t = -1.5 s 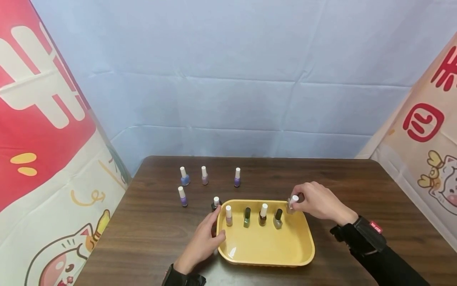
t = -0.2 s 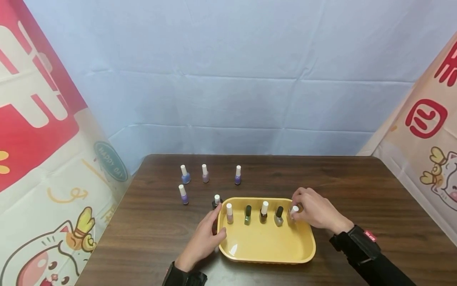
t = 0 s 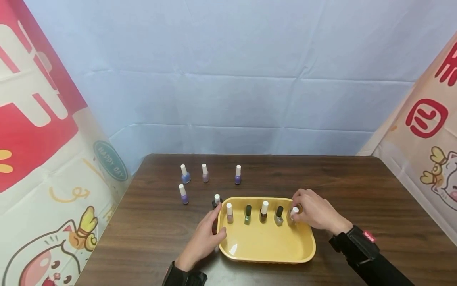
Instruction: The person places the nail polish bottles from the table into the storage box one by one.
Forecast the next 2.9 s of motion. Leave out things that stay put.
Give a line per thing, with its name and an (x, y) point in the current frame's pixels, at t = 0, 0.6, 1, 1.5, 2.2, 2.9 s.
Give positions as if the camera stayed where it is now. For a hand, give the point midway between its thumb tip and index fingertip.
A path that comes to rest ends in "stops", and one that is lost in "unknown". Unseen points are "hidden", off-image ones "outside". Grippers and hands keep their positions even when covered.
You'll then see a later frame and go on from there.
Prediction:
right hand: (297, 213) (295, 215) (295, 215) (294, 214) (297, 193) (301, 194)

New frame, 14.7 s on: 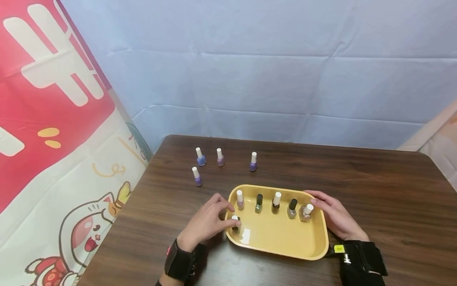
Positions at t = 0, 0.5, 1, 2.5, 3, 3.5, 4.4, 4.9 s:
left hand: (241, 218) (225, 197) (195, 174) (203, 175) stops

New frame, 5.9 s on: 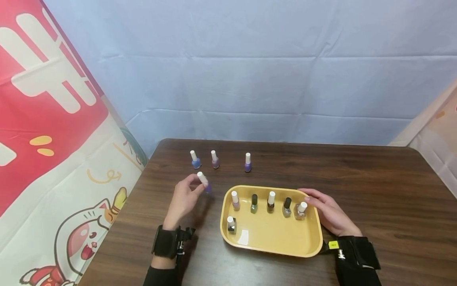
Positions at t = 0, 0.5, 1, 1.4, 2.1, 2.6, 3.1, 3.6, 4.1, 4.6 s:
light purple nail polish bottle with white cap: (204, 182) (210, 184) (216, 190) (219, 194) (233, 204) (242, 211) (248, 217) (251, 221) (253, 224) (253, 226)
left hand: (212, 183) (218, 186) (223, 192) (226, 196) (239, 207) (249, 214) (254, 217) (257, 220) (258, 223) (259, 225)

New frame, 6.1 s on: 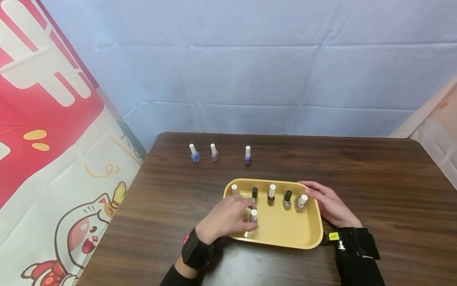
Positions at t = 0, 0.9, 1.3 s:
left hand: (261, 218) (226, 175) unknown

